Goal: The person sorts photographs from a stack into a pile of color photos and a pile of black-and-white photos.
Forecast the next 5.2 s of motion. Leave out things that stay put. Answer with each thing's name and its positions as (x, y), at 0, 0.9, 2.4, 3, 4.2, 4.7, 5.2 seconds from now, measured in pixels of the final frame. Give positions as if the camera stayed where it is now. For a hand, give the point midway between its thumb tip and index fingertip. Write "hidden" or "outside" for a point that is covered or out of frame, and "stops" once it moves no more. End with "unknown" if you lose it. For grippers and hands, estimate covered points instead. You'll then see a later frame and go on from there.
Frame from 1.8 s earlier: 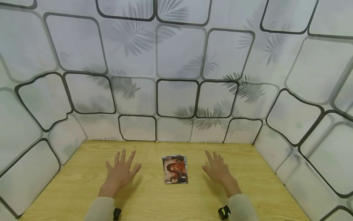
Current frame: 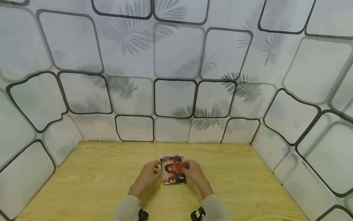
reddish color portrait photo: (173, 170) (170, 168) (152, 169) (139, 170) (121, 174) stops
left hand: (162, 167) (161, 170) (142, 172) (129, 171) (112, 177) stops
right hand: (182, 166) (179, 165) (160, 168) (148, 170) unknown

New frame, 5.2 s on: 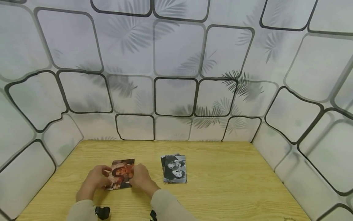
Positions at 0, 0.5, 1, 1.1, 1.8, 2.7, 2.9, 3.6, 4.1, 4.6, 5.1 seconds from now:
black-and-white group portrait photo: (175, 169) (175, 169) (175, 169) (175, 169) (175, 169) (175, 170) (175, 170) (176, 169) (176, 166) (185, 163) (196, 166)
left hand: (111, 176) (116, 171) (131, 169) (134, 169) (150, 171) (163, 169) (166, 170) (166, 171) (167, 170) (177, 168) (188, 169)

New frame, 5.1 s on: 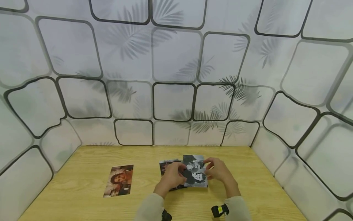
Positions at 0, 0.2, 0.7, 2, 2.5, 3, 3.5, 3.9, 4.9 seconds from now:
black-and-white group portrait photo: (195, 171) (197, 172) (206, 176) (212, 179) stops
left hand: (187, 174) (190, 175) (197, 178) (203, 181) (203, 181) (187, 173) (169, 173) (165, 175) (164, 178)
right hand: (204, 168) (206, 169) (213, 173) (218, 175) (217, 172) (202, 169) (187, 171) (180, 172) (180, 173)

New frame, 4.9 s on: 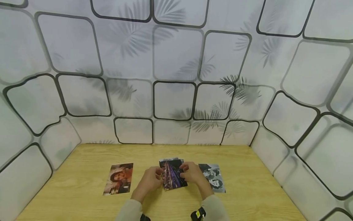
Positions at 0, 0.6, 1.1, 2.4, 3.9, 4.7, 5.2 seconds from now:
purple night cityscape photo: (174, 174) (172, 175) (173, 174) (164, 171) (135, 173) (122, 175) (119, 177)
left hand: (164, 176) (163, 176) (163, 173) (155, 173) (125, 174) (112, 177) (110, 179)
right hand: (180, 171) (180, 172) (180, 171) (173, 169) (146, 171) (134, 176) (131, 178)

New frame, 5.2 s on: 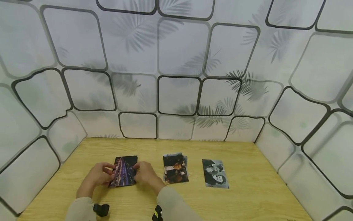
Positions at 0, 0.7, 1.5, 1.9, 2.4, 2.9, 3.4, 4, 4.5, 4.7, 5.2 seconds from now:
dark color photo of people: (176, 169) (176, 169) (176, 169) (176, 169) (176, 169) (176, 169) (176, 168) (172, 163) (160, 163) (156, 163) (144, 165)
left hand: (115, 172) (114, 174) (133, 166) (147, 167) (160, 168) (165, 167) (168, 162) (164, 158) (150, 159) (146, 160) (134, 163)
right hand: (135, 173) (134, 172) (146, 168) (163, 163) (178, 160) (181, 162) (180, 162) (178, 158) (168, 159) (165, 160) (153, 162)

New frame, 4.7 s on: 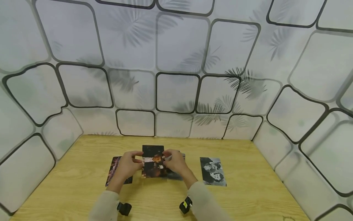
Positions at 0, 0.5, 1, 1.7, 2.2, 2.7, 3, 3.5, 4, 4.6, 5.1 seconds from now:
dark color photo of people: (154, 161) (142, 163) (130, 165) (121, 168) stops
left hand: (144, 159) (131, 161) (120, 162) (112, 165) (111, 167) (111, 167) (111, 166) (114, 164) (129, 162) (150, 163) (164, 165)
right hand: (163, 158) (151, 160) (142, 161) (133, 165) (131, 167) (130, 167) (130, 168) (133, 167) (146, 162) (171, 157) (180, 159)

